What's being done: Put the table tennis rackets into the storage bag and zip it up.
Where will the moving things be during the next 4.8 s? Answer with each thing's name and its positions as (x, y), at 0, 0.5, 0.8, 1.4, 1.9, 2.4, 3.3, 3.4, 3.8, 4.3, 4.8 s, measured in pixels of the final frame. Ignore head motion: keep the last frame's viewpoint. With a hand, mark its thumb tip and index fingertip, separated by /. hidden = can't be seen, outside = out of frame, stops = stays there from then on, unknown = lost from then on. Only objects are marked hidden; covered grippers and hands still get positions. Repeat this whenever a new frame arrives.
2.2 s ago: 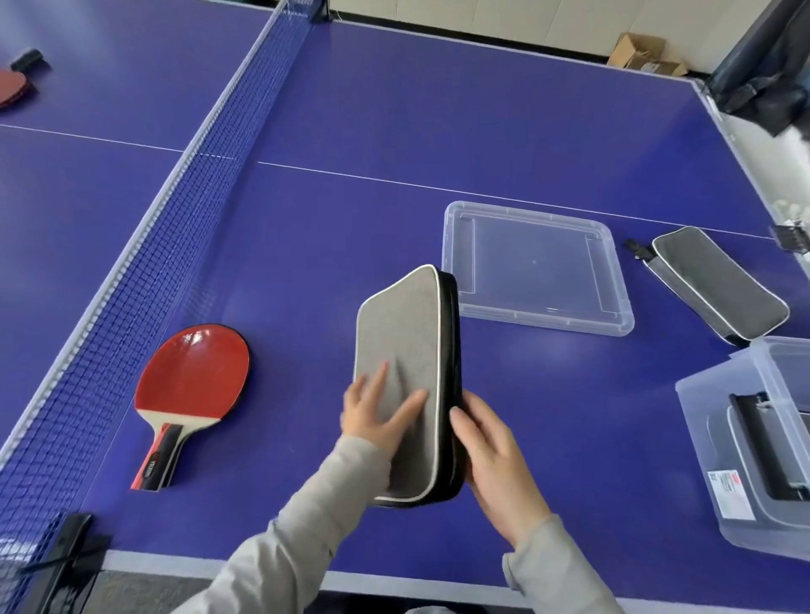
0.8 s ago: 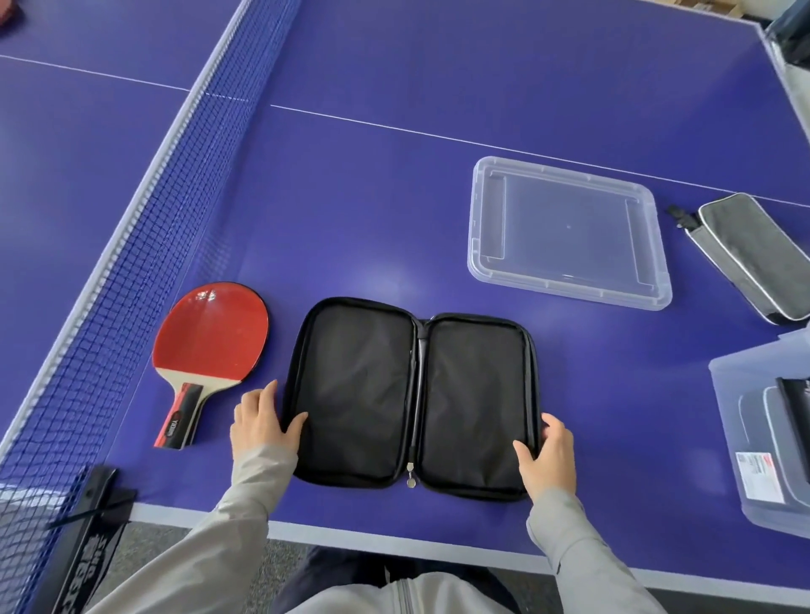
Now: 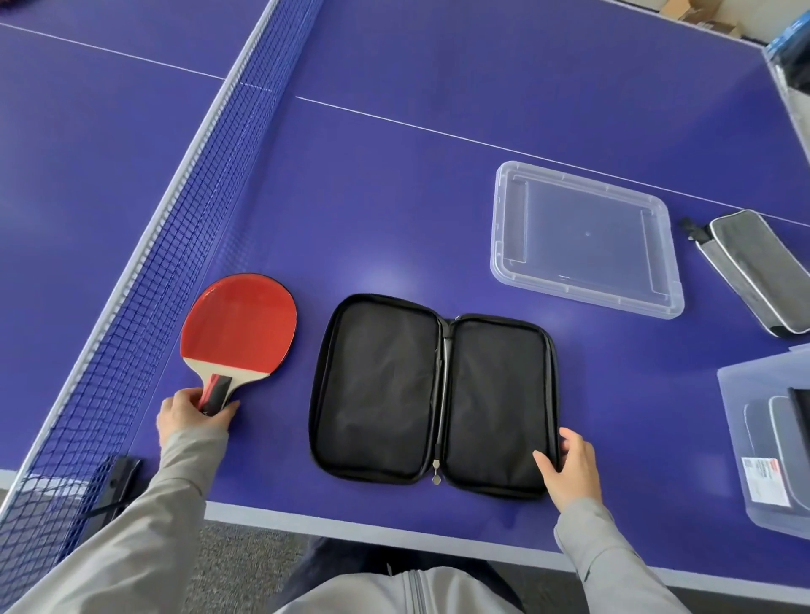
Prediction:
gray zippered racket bag: (437, 398) (436, 396) (434, 398) (431, 397) (433, 397) (432, 398) (437, 400) (440, 398) (545, 416) (515, 410) (508, 408)
red racket with short handle: (237, 337) (241, 334) (315, 333) (560, 380) (579, 396) (602, 413) (718, 486) (718, 486) (718, 486) hidden hidden
left hand: (235, 404)/(217, 405) (241, 399)/(228, 417) (304, 402)/(290, 421) (504, 433)/(489, 434) (507, 441)/(482, 438) (507, 449)/(480, 444) (337, 443)/(314, 429) (340, 453)/(328, 425) (551, 512)/(559, 458) (523, 446)/(500, 412) (486, 398)/(453, 390)
right hand: (538, 453)/(560, 432) (542, 454)/(563, 430) (542, 454)/(561, 429) (543, 452)/(558, 426) (543, 452)/(555, 428) (541, 452)/(555, 427) (546, 463)/(554, 435) (545, 463)/(554, 436) (577, 437)/(577, 423) (557, 426)/(568, 415) (563, 430)/(563, 403)

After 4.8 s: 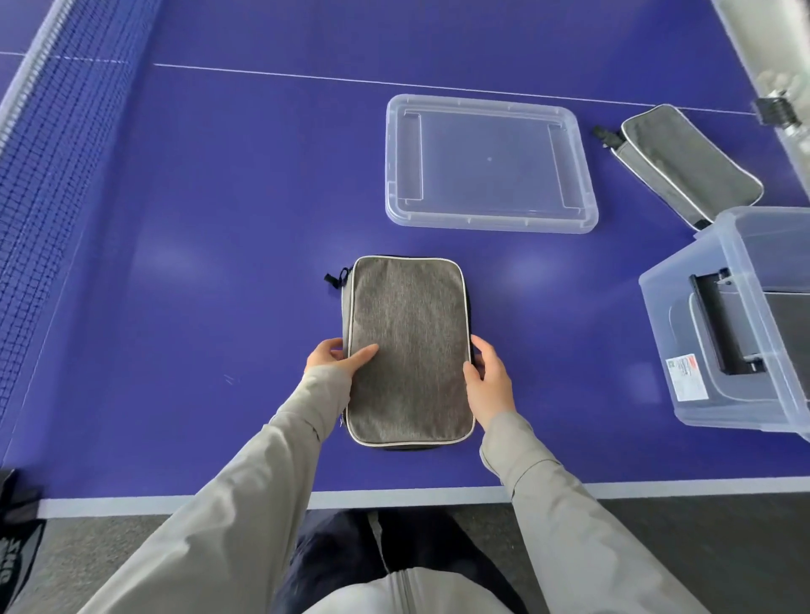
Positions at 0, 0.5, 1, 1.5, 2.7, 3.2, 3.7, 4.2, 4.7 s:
gray zippered racket bag: (408, 351) (415, 352) (396, 308) (367, 279) (366, 298) (331, 329) (294, 345) (267, 294) (249, 240)
left hand: (375, 344)/(351, 342) (395, 349)/(367, 332) (374, 311)/(339, 315) (361, 286)/(323, 313) (324, 305)/(309, 269) (297, 349)/(300, 272) (291, 349)/(310, 279) (239, 300)/(222, 265) (258, 281)/(233, 266)
right hand: (468, 363)/(469, 336) (481, 360)/(476, 331) (488, 380)/(502, 362) (406, 365)/(415, 370) (469, 306)/(467, 305) (481, 256)/(477, 247) (384, 229)/(376, 227) (385, 264)/(404, 240) (336, 282)/(378, 269)

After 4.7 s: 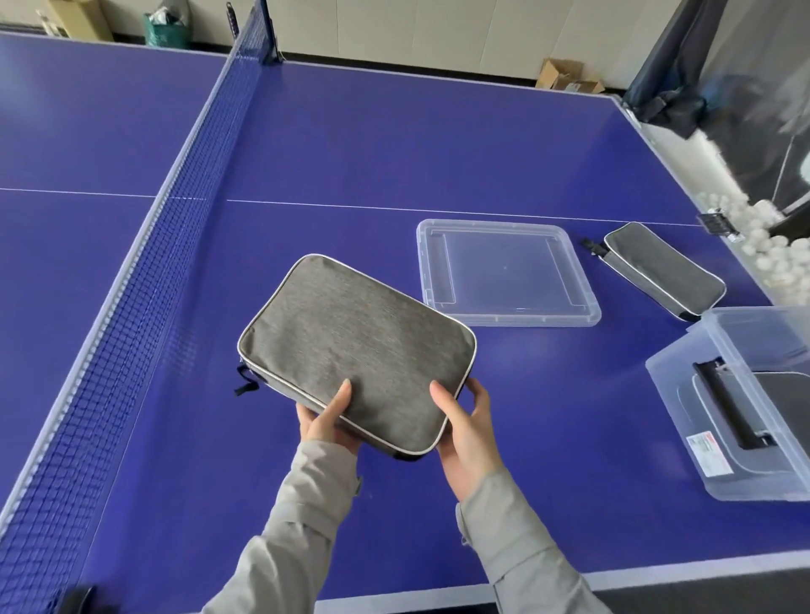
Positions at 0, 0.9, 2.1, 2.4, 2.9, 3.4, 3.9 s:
gray zippered racket bag: (358, 354) (634, 449) outside outside outside outside outside
left hand: (355, 386)/(331, 373) (548, 454)/(487, 373) outside (792, 429)/(737, 388) (763, 437)/(708, 413) (772, 438)/(710, 413) outside/(789, 354)
right hand: (428, 386)/(453, 371) (734, 467)/(735, 444) outside outside outside outside outside

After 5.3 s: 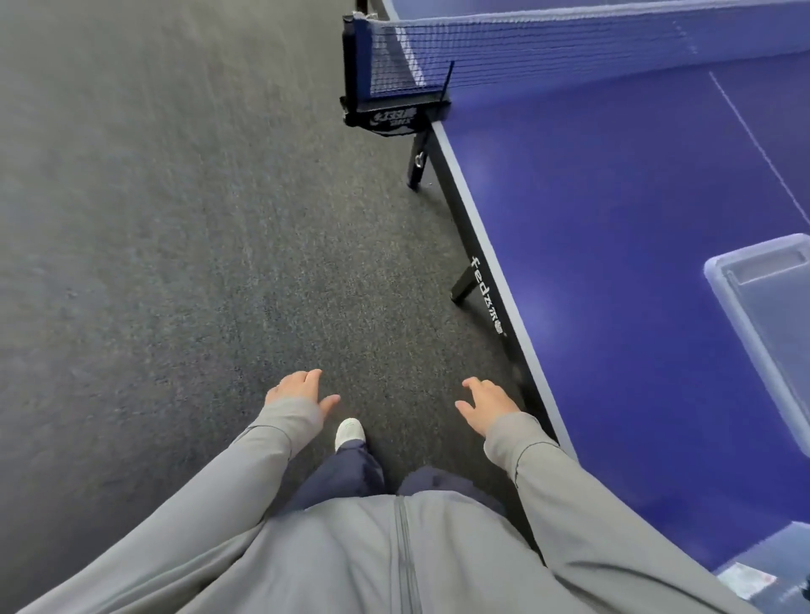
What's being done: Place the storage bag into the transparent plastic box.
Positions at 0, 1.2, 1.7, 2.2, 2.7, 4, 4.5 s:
left hand: (337, 390)/(315, 365) (238, 175)/(221, 174) (143, 70)/(133, 71) (181, 1)/(174, 4) outside outside outside
right hand: (458, 400)/(464, 384) (328, 179)/(341, 178) (230, 79)/(250, 83) (261, 31)/(280, 44) outside outside outside

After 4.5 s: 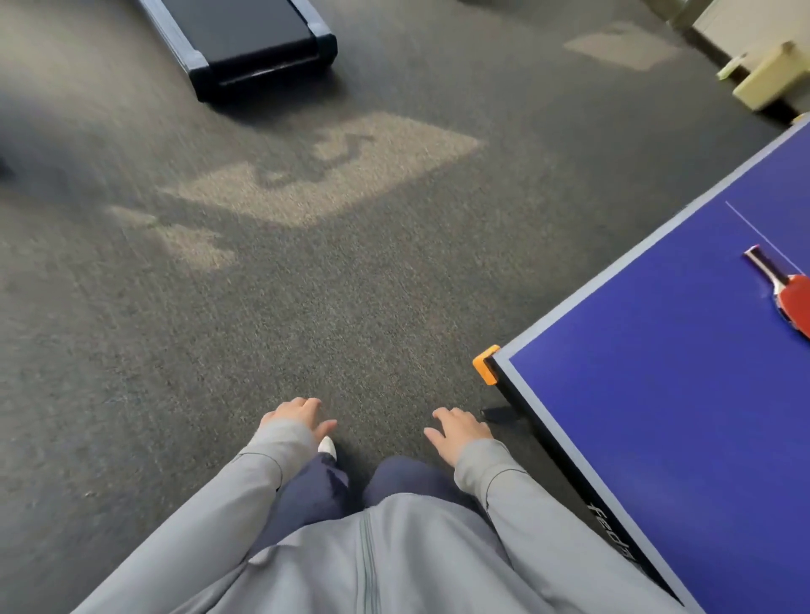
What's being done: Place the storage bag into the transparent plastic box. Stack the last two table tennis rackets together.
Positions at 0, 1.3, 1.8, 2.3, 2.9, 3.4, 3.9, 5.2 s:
bright red racket with long red-black handle: (795, 299) (795, 299) (795, 299) (795, 299) (795, 299) (805, 306) outside outside
left hand: (334, 415)/(318, 399) (476, 160)/(471, 159) (540, 126)/(535, 127) (648, 128)/(644, 128) (753, 144)/(761, 151) (795, 177)/(802, 186) outside outside
right hand: (428, 426)/(435, 413) (514, 213)/(520, 226) (574, 168)/(579, 185) (680, 170)/(681, 189) (755, 223)/(746, 248) (775, 256)/(759, 275) (789, 271)/(783, 280) outside

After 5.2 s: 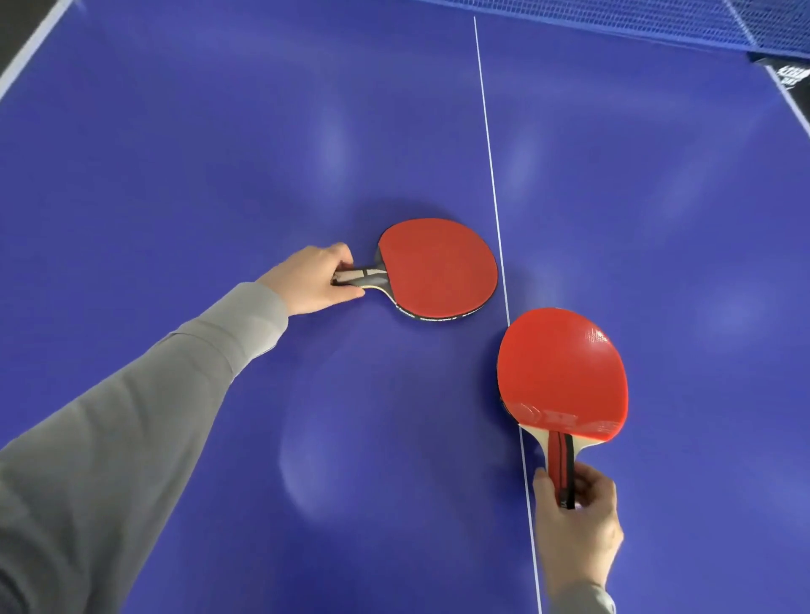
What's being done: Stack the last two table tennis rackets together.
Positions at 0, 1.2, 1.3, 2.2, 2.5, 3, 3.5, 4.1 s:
bright red racket with long red-black handle: (562, 386) outside outside outside outside outside outside outside
dark red racket with gray-black handle: (428, 270) outside outside outside outside outside outside outside
left hand: (361, 290)/(346, 276) outside outside outside outside outside outside outside
right hand: (540, 467)/(563, 464) outside outside outside outside outside outside outside

